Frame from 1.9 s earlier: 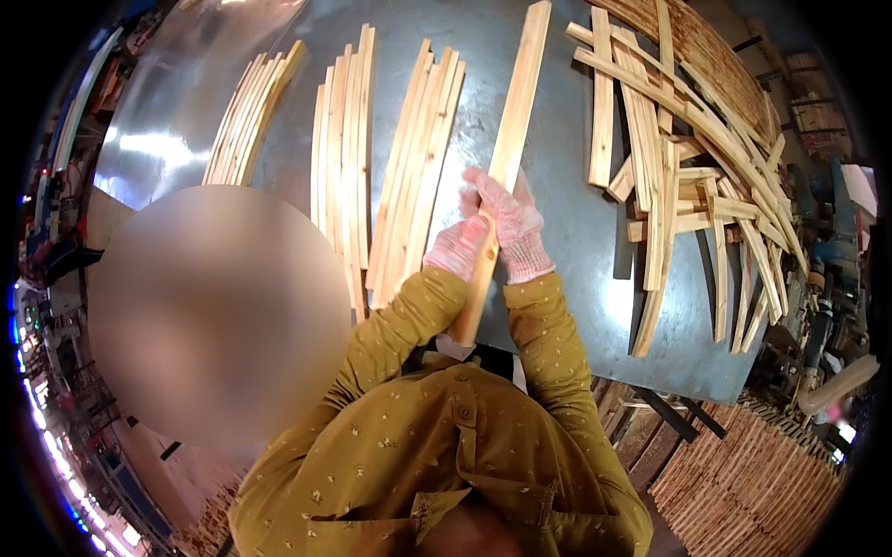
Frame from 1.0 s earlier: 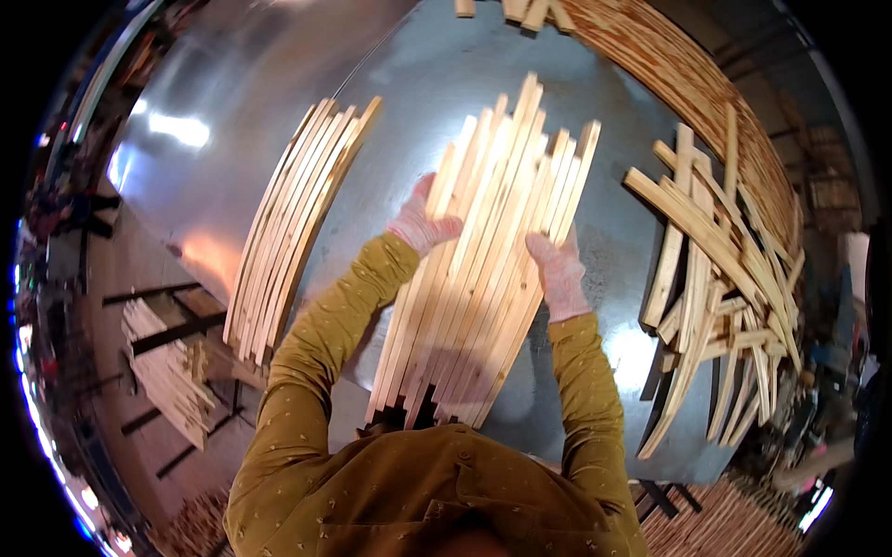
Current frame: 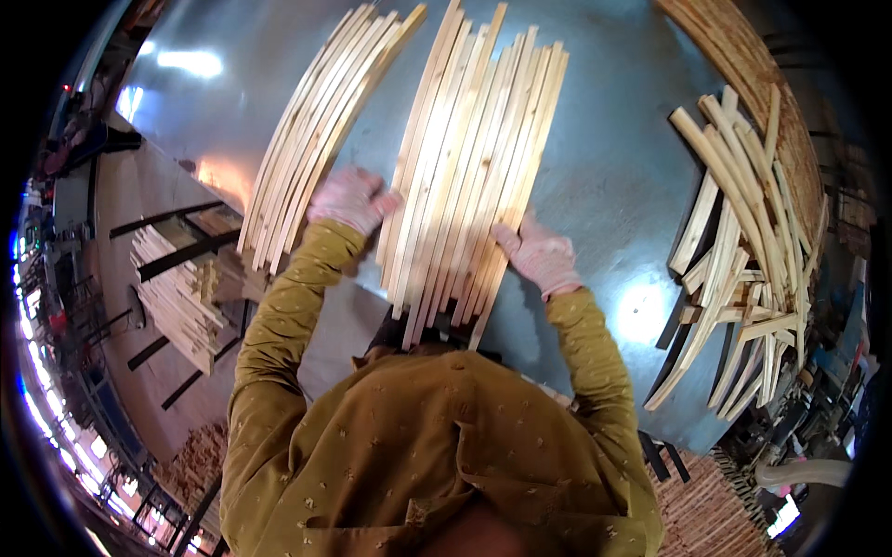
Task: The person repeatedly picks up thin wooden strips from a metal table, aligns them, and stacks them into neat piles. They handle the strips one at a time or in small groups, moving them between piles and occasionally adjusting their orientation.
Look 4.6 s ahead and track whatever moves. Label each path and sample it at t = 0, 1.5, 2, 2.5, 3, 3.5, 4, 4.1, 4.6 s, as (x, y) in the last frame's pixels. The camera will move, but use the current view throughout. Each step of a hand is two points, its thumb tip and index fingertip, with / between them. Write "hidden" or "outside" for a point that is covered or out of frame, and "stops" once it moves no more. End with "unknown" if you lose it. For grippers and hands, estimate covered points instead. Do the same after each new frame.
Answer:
bundle of wooden strips: (467, 174) (476, 171) (332, 84) (242, 69) (248, 63) stops
pale wooden strip: hidden hidden (675, 31) (675, 31) (675, 31) (645, 58) (534, 95) (540, 96) (491, 118)
pale wooden strip: hidden hidden hidden (704, 71) (704, 71) (661, 60) (596, 135) (475, 107) (445, 131)
pale wooden strip: hidden hidden hidden hidden (683, 88) (683, 88) (683, 88) (683, 88) (511, 144)
left hand: (401, 204)/(373, 171) (447, 214)/(424, 155) (296, 108)/(292, 86) (188, 79)/(199, 74) (561, 11)/outside (591, 90)/(562, 75) (478, 124)/(496, 128) (483, 152)/(495, 158) (464, 183)/(473, 199)
right hand: (491, 233)/(527, 199) (486, 204)/(525, 182) (327, 131)/(365, 99) (241, 141)/(253, 122) (661, 177)/(702, 161) (680, 140)/(694, 130) (559, 157)/(584, 141) (476, 193)/(513, 171) (494, 215)/(535, 196)

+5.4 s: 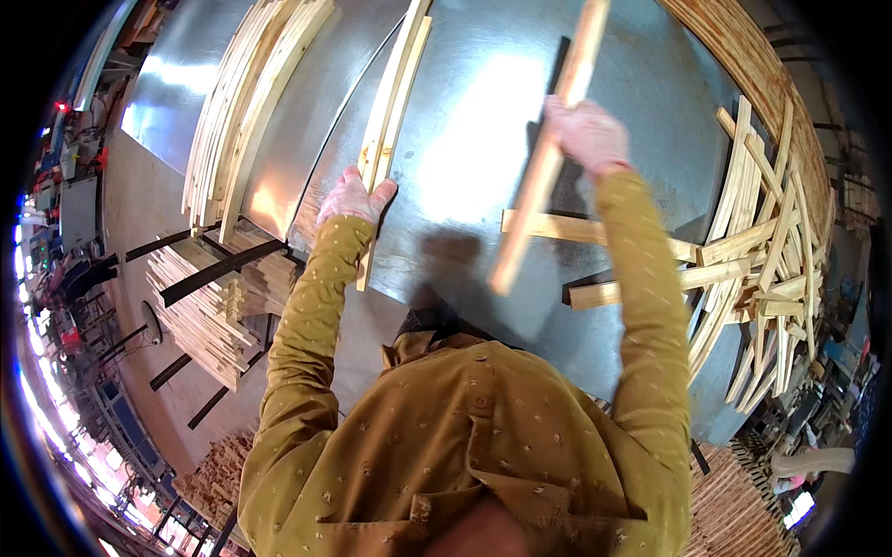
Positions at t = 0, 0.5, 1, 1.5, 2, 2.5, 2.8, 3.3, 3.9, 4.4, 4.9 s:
pale wooden strip: (386, 118) (431, 113) (424, 112) (476, 125) hidden hidden hidden hidden hidden hidden hidden
pale wooden strip: (596, 233) (620, 261) (488, 138) hidden hidden hidden hidden hidden hidden hidden hidden
pale wooden strip: (676, 281) (676, 281) (676, 281) (685, 299) (660, 186) (529, 158) hidden hidden hidden hidden hidden
pale wooden strip: hidden hidden hidden (792, 257) (746, 185) (629, 192) (466, 144) hidden hidden hidden hidden
pale wooden strip: hidden hidden hidden hidden hidden hidden (723, 353) (721, 377) (604, 177) hidden hidden
pale wooden strip: hidden hidden hidden hidden hidden hidden hidden (767, 263) (752, 216) (682, 248) (514, 215)
pale wooden strip: hidden hidden hidden hidden hidden hidden hidden (778, 258) (760, 216) (709, 232) (634, 227)
left hand: (394, 184)/(347, 173) (414, 224)/(383, 176) (396, 232)/(359, 181) (459, 247)/(426, 182) (576, 247)/(566, 236) (480, 234)/(457, 221) (371, 228)/(347, 211) (624, 286)/(620, 255) (562, 260)/(531, 238) (497, 229)/(459, 192) (511, 241)/(484, 234)
right hand: (553, 105)/(568, 126) (603, 261)/(617, 231) (484, 122)/(491, 117) (632, 266)/(649, 272) (743, 215)/(768, 192) (615, 196)/(626, 202) (438, 194)/(437, 186) (707, 353)/(707, 378) (730, 287)/(757, 276) (674, 290)/(645, 261) (621, 257)/(603, 253)

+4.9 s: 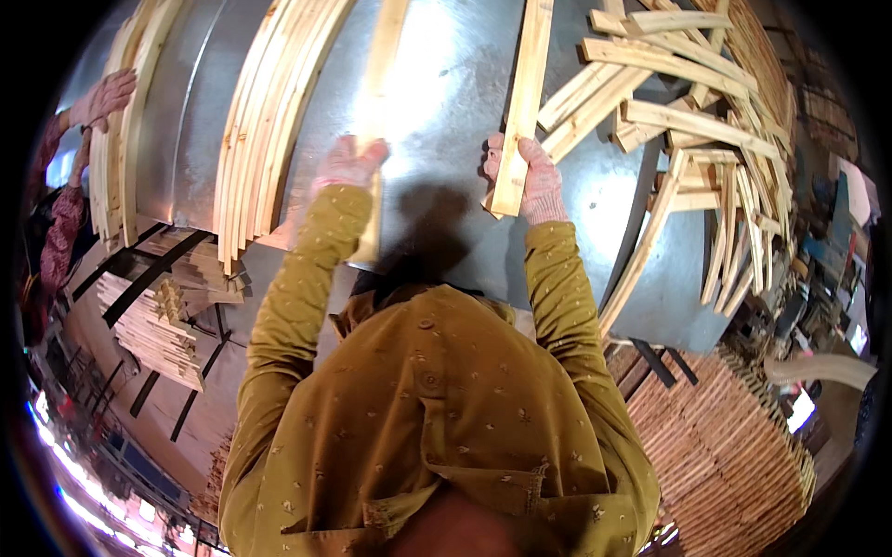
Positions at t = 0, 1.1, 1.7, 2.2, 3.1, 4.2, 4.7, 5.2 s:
pale wooden strip: (596, 109) (588, 106) (527, 219) (354, 68) hidden hidden hidden hidden
pale wooden strip: hidden (695, 136) (612, 51) (710, 57) (459, 89) hidden hidden hidden
cracked wooden strip: hidden hidden hidden hidden hidden (625, 109) (678, 222) (684, 144)
pale wooden strip: hidden hidden hidden hidden hidden outside (609, 27) (609, 27)
left hand: (379, 148)/(355, 151) (489, 192)/(497, 154) (373, 373)/(360, 358) (317, 234)/(295, 209) (328, 181)/(304, 163) (570, 39)/outside (622, 215)/(602, 189) (670, 197)/(656, 183)
right hand: (522, 139)/(500, 140) (669, 207)/(697, 196) (659, 119)/(661, 77) (760, 33)/(714, 3) (485, 40)/(440, 54) (586, 188)/(626, 154) (737, 302)/(779, 295) (575, 240)/(580, 214)

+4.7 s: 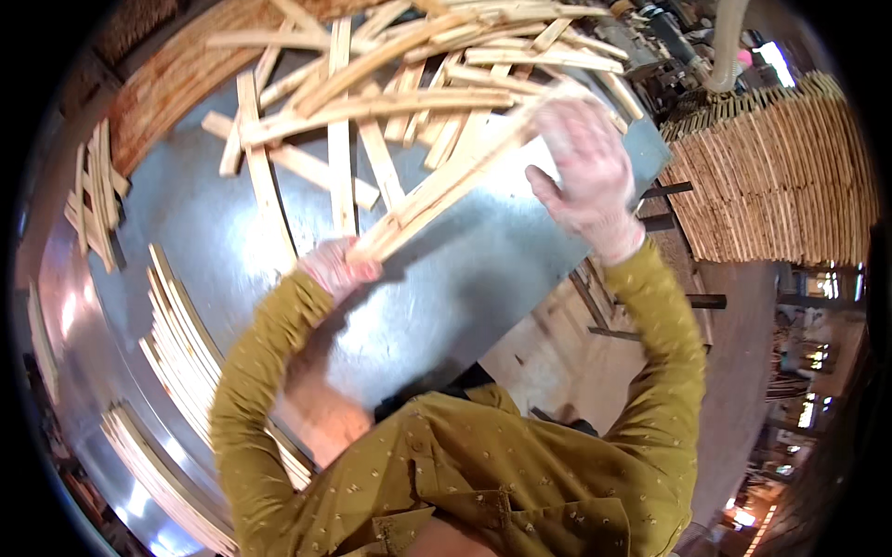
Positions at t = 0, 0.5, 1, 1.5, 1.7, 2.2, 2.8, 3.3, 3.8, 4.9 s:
cracked wooden strip: (446, 184) (360, 155) (217, 195) (87, 232) (87, 232) hidden hidden hidden hidden hidden
pale wooden strip: (262, 174) (262, 174) (262, 174) (262, 174) (266, 187) (256, 185) (272, 271) (271, 301) (293, 309) hidden
pale wooden strip: hidden hidden hidden (242, 108) (243, 83) (224, 215) (236, 280) (220, 312) (243, 285) hidden
pale wooden strip: hidden hidden hidden (208, 61) (208, 61) (208, 61) (208, 61) (190, 151) (205, 390) hidden
left hand: (387, 270)/(376, 261) (385, 213)/(385, 207) (206, 244)/(217, 233) (215, 199)/(198, 199) (248, 147)/(213, 141) (216, 284)/(255, 242) (296, 361)/(307, 337) (304, 402)/(310, 374) (300, 409)/(304, 400) (226, 536)/(217, 541)
right hand: (533, 164)/(527, 105) (410, 307)/(396, 285) (308, 294)/(300, 292) (299, 125)/(310, 104) (338, 210)/(345, 184) (300, 287)/(316, 231) (290, 333)/(276, 284) (232, 162)/(242, 126) (289, 307)/(271, 313) (274, 354)/(263, 320)

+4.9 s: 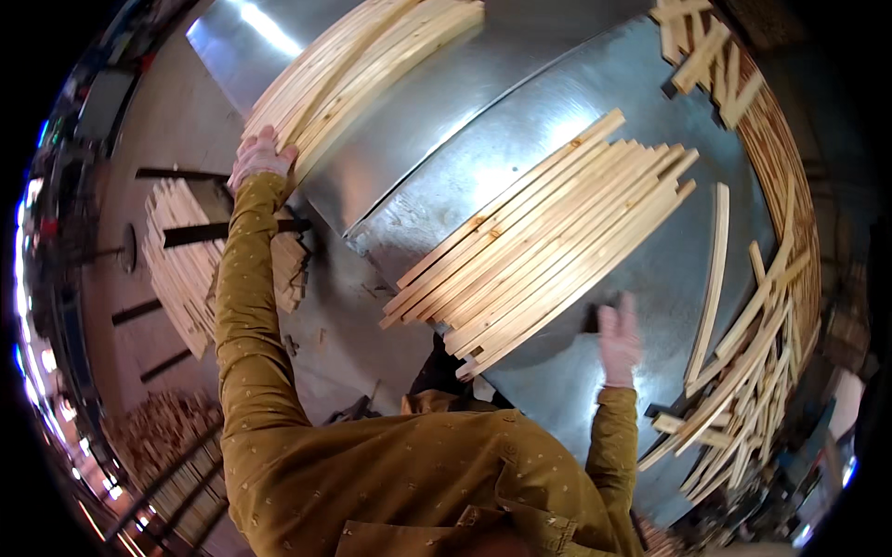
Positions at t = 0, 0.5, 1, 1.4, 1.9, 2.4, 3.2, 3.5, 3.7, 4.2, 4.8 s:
pale wooden strip: (715, 285) (714, 263) (571, 257) hidden hidden hidden hidden hidden hidden hidden hidden
pale wooden strip: hidden hidden (729, 391) (726, 378) (664, 293) hidden hidden hidden hidden hidden hidden
cracked wooden strip: hidden hidden hidden (787, 322) (766, 267) (738, 326) (723, 331) (727, 326) (750, 310) hidden hidden
pale wooden strip: hidden hidden hidden hidden hidden hidden hidden (768, 364) (768, 364) (768, 329) (713, 357)
pale wooden strip: hidden hidden hidden hidden hidden hidden (793, 343) (793, 343) (793, 343) (793, 343) (752, 285)
pale wooden strip: hidden hidden hidden hidden (720, 392) (748, 400) stops
left hand: (291, 150)/(274, 129) (265, 162)/(243, 140) (444, 220)/(437, 191) (683, 394)/(671, 384) (598, 358)/(593, 334) (644, 351)/(637, 320) (700, 349)/(697, 336) (697, 363)/(691, 342) (660, 350)/(662, 330) (628, 339)/(623, 321) (660, 340)/(654, 337)
right hand: (611, 314)/(633, 299) (686, 330)/(706, 324) (685, 361)/(703, 364) (701, 395)/(694, 390) (744, 313)/(759, 309) (686, 377)/(673, 365) (661, 406)/(680, 380) (644, 407)/(645, 389) (687, 368)/(680, 354) (724, 318)/(736, 318) (743, 294)/(754, 274)

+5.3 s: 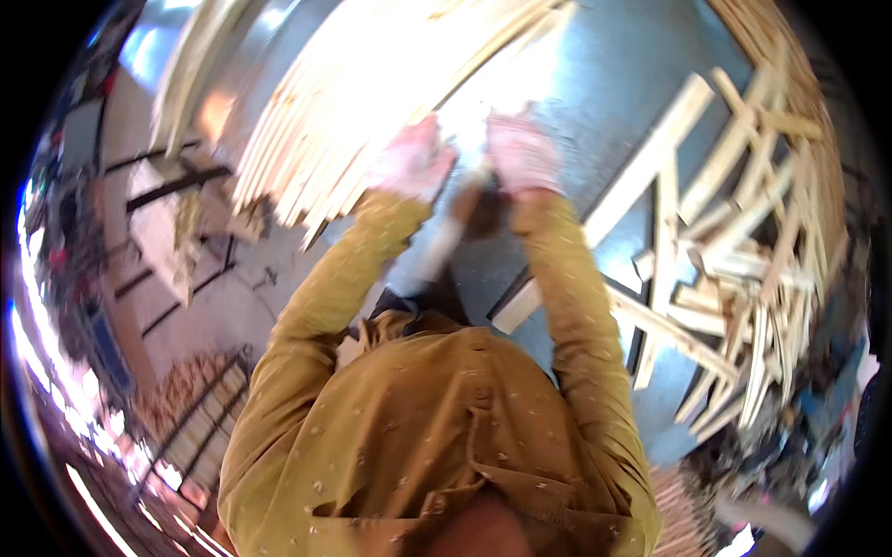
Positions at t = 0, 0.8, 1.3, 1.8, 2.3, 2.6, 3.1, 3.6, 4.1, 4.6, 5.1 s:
pale wooden strip: (620, 195) (516, 189) (443, 123) hidden hidden hidden hidden hidden hidden hidden hidden
pale wooden strip: (666, 331) (662, 327) (659, 233) (579, 222) (495, 145) (476, 154) (484, 154) hidden hidden hidden hidden
pale wooden strip: (663, 265) (663, 265) (635, 201) (544, 139) (282, 101) (250, 108) (219, 182) (313, 153) (264, 189) (201, 46) hidden
left hand: (450, 153)/(429, 120) (509, 193)/(510, 183) (416, 163)/(403, 128) (540, 187)/(522, 167) (275, 163)/(266, 144) (237, 132)/(237, 124) (199, 165)/(219, 148) (312, 249)/(310, 218) (243, 231)/(233, 190) (190, 80)/(181, 68) (170, 129)/(151, 133)
right hand: (492, 131)/(494, 118) (638, 325)/(677, 288) (634, 251)/(642, 207) (568, 204)/(563, 197) (503, 110)/(525, 111) (516, 103)/(512, 101) (517, 90)/(541, 114) (313, 187)/(334, 136) (330, 144)/(300, 129) (379, 84)/(385, 33) (432, 141)/(502, 124)

